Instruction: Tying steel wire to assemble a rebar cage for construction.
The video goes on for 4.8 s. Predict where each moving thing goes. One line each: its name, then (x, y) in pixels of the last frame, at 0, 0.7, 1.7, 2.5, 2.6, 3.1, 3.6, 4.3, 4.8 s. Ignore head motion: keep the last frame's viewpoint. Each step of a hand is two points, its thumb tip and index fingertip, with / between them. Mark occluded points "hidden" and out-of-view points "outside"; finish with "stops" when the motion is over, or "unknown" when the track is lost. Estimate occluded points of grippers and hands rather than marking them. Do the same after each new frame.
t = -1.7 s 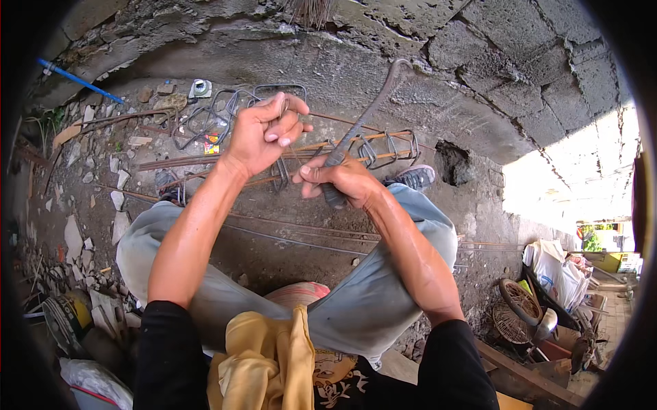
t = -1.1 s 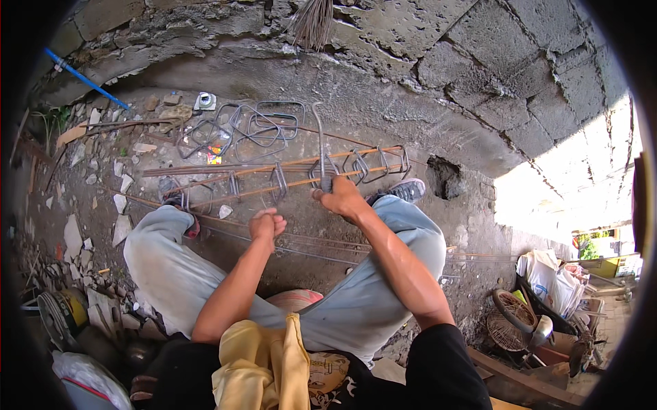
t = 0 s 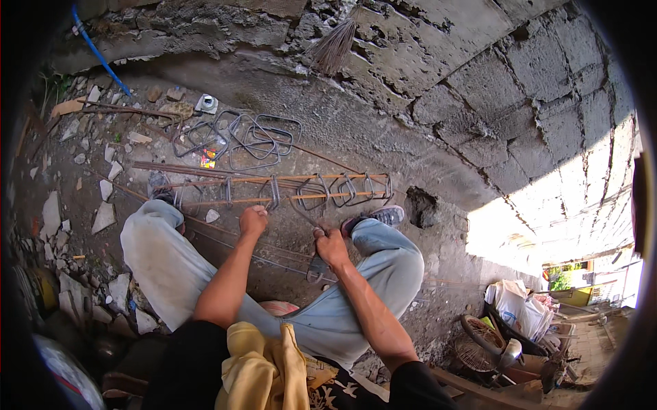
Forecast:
hooked steel tying tool with black handle: (317, 228) (304, 234) (300, 234) (332, 221) (334, 223) (324, 214) (321, 185) (331, 215) (327, 223)
short thin tie wire: (266, 209) (282, 200) hidden hidden hidden hidden hidden hidden hidden
left hand: (263, 213)/(263, 204) (280, 196)/(283, 196) (267, 208)/(277, 181) (275, 212)/(278, 191) (275, 212)/(278, 191) (274, 211)/(277, 191) (274, 212)/(277, 191) (280, 218)/(277, 192) (287, 206)/(262, 184)
right hand: (317, 230)/(316, 224) (300, 247)/(307, 235) (308, 253)/(309, 246) (341, 227)/(346, 221) (341, 228)/(347, 227) (340, 226)/(339, 219) (315, 200)/(322, 196) (334, 213)/(347, 217) (325, 224)/(334, 235)

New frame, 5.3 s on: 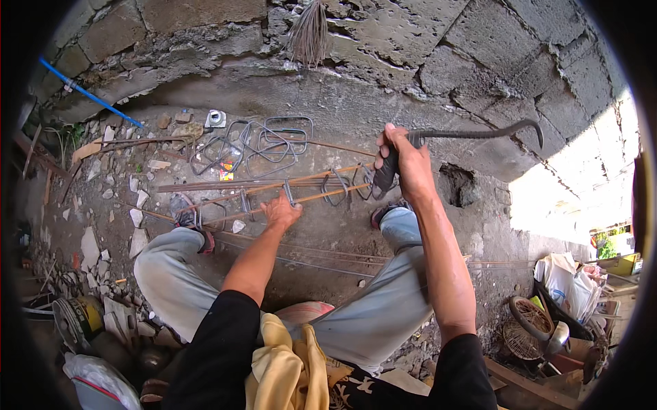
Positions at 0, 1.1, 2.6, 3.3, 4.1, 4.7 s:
hooked steel tying tool with black handle: (441, 134) (459, 132) (462, 140) (445, 131) (344, 148) (344, 142)
rusty rebar cage with stirrups: (287, 194) (298, 193) (307, 191) (313, 187) stops
short thin tie wire: hidden hidden hidden hidden (280, 124) (326, 140)
left hand: (301, 209)/(284, 195) (292, 206)/(274, 194) (332, 191)/(322, 196) outside (270, 86)/(277, 85) (282, 112)/(292, 119)
right hand: (389, 126)/(384, 143) (419, 126)/(420, 134) (427, 130)/(427, 139) (409, 125)/(411, 133) (313, 161)/(300, 161) (330, 164)/(327, 159)

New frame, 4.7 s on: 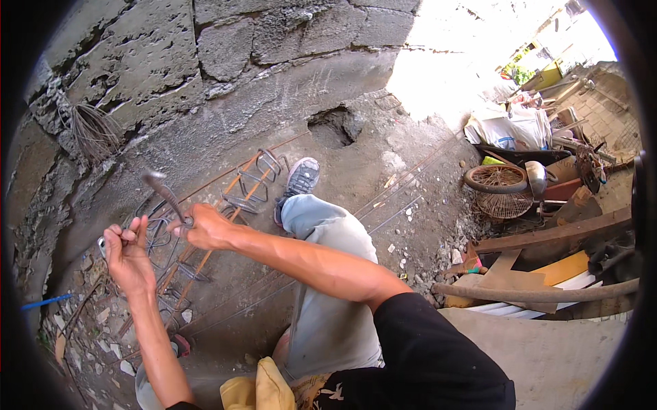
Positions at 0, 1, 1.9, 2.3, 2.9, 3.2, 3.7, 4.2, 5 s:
hooked steel tying tool with black handle: (172, 203) (234, 188) (247, 210) (246, 221) (241, 205) (237, 227) (247, 230) (238, 200) (276, 214)
rusty rebar cage with stirrups: (205, 238) (205, 238) (205, 238) (203, 246) (204, 242) (207, 243) (203, 247) stops
short thin tie wire: (156, 218) (202, 247) (224, 240) (221, 231) hidden hidden hidden hidden hidden
left hand: (108, 232)/(118, 230) (207, 246)/(204, 246) (226, 257)/(227, 255) (227, 243)/(220, 229) (224, 229)/(224, 226) (221, 228)/(224, 225) (231, 246)/(216, 227) (231, 240)/(218, 231) (232, 242)/(222, 230)
right hand: (175, 234)/(173, 229) (242, 197)/(245, 189) (250, 214)/(250, 209) (256, 229)/(246, 219) (259, 218)/(253, 211) (254, 230)/(251, 223) (265, 232)/(264, 226) (245, 198)/(257, 190) (302, 213)/(305, 212)

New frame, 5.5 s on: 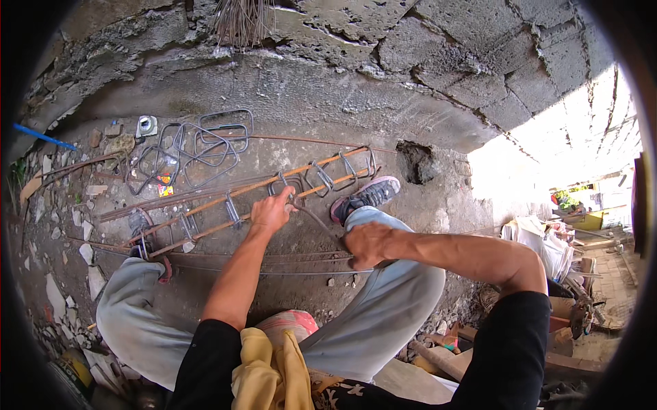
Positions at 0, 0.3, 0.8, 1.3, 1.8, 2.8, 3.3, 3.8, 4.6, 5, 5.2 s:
hooked steel tying tool with black handle: (335, 236) (325, 185) (351, 188) (361, 184) (354, 219) (345, 228) (348, 227) (343, 236) (346, 233) (335, 236) (339, 235)
short thin tie wire: hidden hidden hidden hidden hidden hidden hidden outside (200, 139) (205, 133) (201, 136)
left hand: (295, 208)/(291, 192) (294, 208)/(287, 188) (294, 208)/(279, 187) (310, 199)/(289, 196) (302, 203)/(289, 197) (295, 206)/(285, 199) outside unknown
right hand: (356, 257)/(363, 246) (335, 189)/(341, 178) (364, 182)/(375, 186) (358, 197)/(376, 194) (362, 224)/(363, 221) (350, 232)/(357, 241) (349, 232)/(361, 221) (342, 246)/(350, 242) (346, 243)/(351, 251) (338, 243)/(346, 247) (339, 249)/(351, 245)

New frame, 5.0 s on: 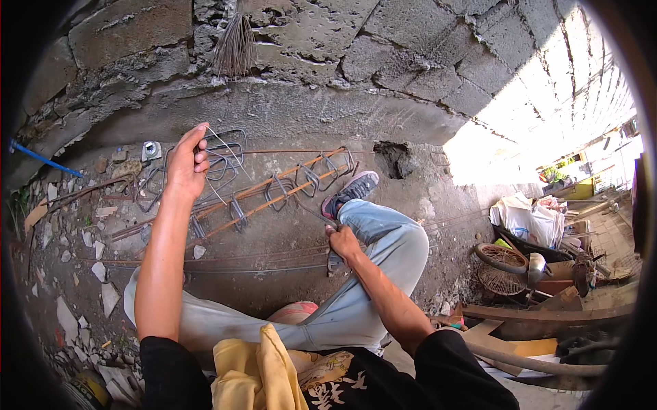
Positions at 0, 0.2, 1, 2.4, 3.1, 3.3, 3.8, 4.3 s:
hooked steel tying tool with black handle: (326, 221) (330, 221) (323, 205) (350, 218) (340, 216) (338, 216) (326, 210) (321, 203)
short thin tie wire: (218, 140) (214, 143) (260, 180) (311, 203) (312, 206) (308, 209) (304, 204) (303, 198)
left hand: (203, 127)/(206, 123) (197, 130)/(202, 126) (243, 152)/(254, 152) (313, 174)/(308, 184) (313, 180)/(305, 187) (310, 178)/(306, 187) (306, 181)/(303, 182) (306, 179)/(302, 180)
right hand: (329, 226)/(337, 231) (331, 233)/(342, 229) (273, 211)/(262, 214) (312, 219)/(307, 220) (320, 220)/(316, 222) (312, 229)/(307, 232) (305, 221)/(301, 224) (302, 208)/(300, 211)

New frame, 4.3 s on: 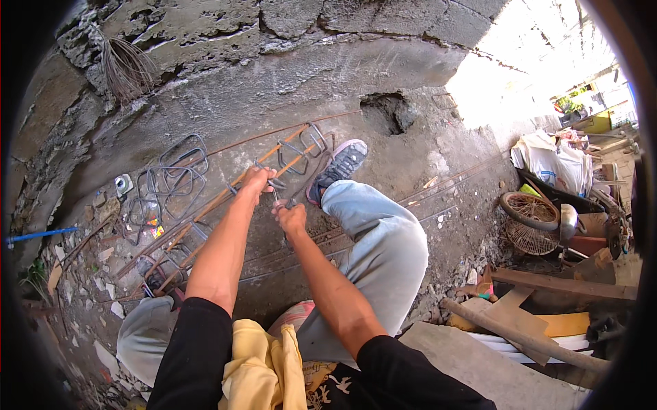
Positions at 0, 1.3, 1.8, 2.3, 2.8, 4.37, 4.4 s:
hooked steel tying tool with black handle: (299, 192) (361, 162) (337, 163) (327, 176) (323, 175) stops
rusty rebar cage with stirrups: (232, 205) (216, 204) (197, 229) (194, 237) stops
short thin tie wire: (275, 193) (331, 137) (308, 149) (290, 161) (286, 161) hidden hidden
left hand: (273, 171)/(270, 172) (262, 170)/(255, 176) (228, 217)/(225, 213) (207, 208)/(202, 206) (220, 205)/(216, 210) stops
right hand: (277, 204)/(276, 207) (340, 153)/(338, 157) (309, 168)/(306, 171) (290, 175)/(287, 178) (288, 175)/(286, 177) (318, 189)/(332, 193) (317, 190)/(330, 194)

